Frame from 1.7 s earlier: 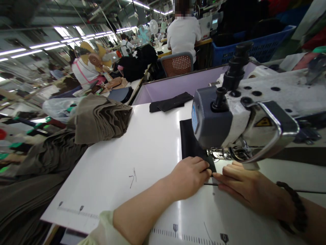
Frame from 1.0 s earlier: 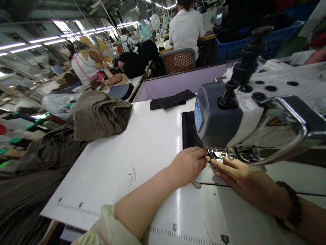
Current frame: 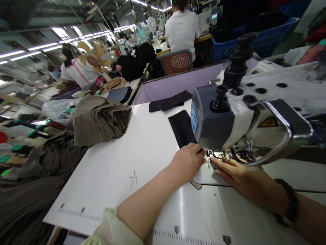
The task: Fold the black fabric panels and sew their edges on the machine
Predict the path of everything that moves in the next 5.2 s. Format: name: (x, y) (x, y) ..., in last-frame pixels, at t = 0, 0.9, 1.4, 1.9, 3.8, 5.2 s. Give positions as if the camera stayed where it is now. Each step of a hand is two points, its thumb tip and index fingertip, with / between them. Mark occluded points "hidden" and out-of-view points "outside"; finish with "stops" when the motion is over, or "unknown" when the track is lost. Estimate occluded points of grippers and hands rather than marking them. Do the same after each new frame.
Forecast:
black fabric panel: (185, 131) (178, 170) (182, 166) (179, 153) (190, 165) (193, 143)
left hand: (206, 160)/(203, 158) (218, 184)/(209, 178) (212, 187)/(215, 178) (208, 173)/(211, 165) (205, 197)/(202, 176) (209, 168)/(206, 152)
right hand: (218, 168)/(210, 159) (230, 172)/(215, 168) (230, 183)/(218, 183) (227, 169)/(212, 163) unknown

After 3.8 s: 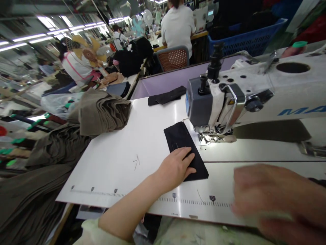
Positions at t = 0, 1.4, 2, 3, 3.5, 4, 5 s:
black fabric panel: (184, 147) (187, 128) (187, 129) (184, 120) (183, 119) (177, 123) (178, 143)
left hand: (196, 170)/(194, 155) (200, 150)/(198, 137) (201, 154)/(201, 152) (198, 142)/(197, 143) (199, 142)/(197, 142) (199, 147)/(197, 145) (202, 160)/(203, 155)

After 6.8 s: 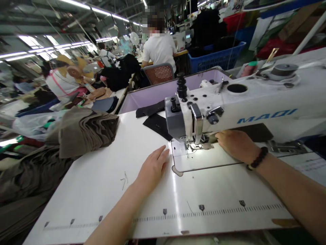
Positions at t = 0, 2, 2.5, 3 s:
black fabric panel with olive reverse: hidden hidden (232, 189) (191, 184)

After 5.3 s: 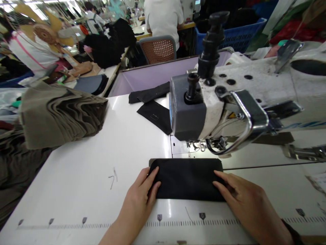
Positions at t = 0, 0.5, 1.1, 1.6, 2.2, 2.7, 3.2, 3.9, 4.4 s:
black fabric panel with olive reverse: (186, 179) (187, 180) (189, 182) (189, 181) (188, 180) (184, 174) (184, 176) (179, 177) (177, 144)
left hand: (156, 181)/(159, 167) (156, 180)/(159, 167) (158, 184)/(160, 168) (156, 172)/(160, 169) (157, 169)/(160, 167) (186, 186)/(174, 163) (184, 181)/(176, 158) (162, 178)/(158, 159) (176, 141)/(175, 130)

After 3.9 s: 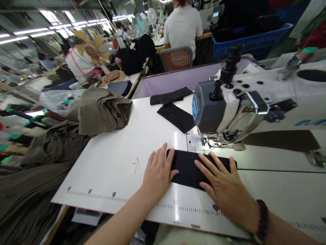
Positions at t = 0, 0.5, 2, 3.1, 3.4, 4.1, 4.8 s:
black fabric panel with olive reverse: (194, 169) (193, 140) (193, 136) (192, 136) (191, 134) (189, 127) (187, 126)
left hand: (178, 169)/(175, 152) (192, 139)/(191, 129) (202, 157)/(201, 141) (203, 157)/(203, 154) (204, 156)/(203, 156) (201, 147)/(202, 144) (201, 149)/(202, 145)
right hand: (203, 178)/(194, 162) (213, 160)/(207, 152) (213, 161)/(207, 153) (212, 163)/(207, 156) (212, 161)/(207, 155) (211, 157)/(206, 148) (210, 156)/(206, 148)

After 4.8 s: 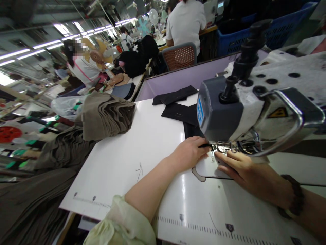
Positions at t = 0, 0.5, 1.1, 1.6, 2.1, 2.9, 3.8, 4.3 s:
black fabric panel with olive reverse: (193, 129) (181, 154) (186, 163) (183, 150) (179, 141) hidden (202, 156) (199, 145)
left hand: (210, 155)/(210, 151) (218, 179)/(212, 167) (219, 185)/(220, 176) (212, 166)/(215, 160) (209, 152)/(209, 152) unknown
right hand: (221, 165)/(215, 154) (226, 168)/(218, 161) (229, 184)/(226, 181) (223, 167)/(216, 159) (223, 164)/(216, 153) (223, 165)/(217, 154) (228, 180)/(222, 175) (223, 169)/(217, 161)

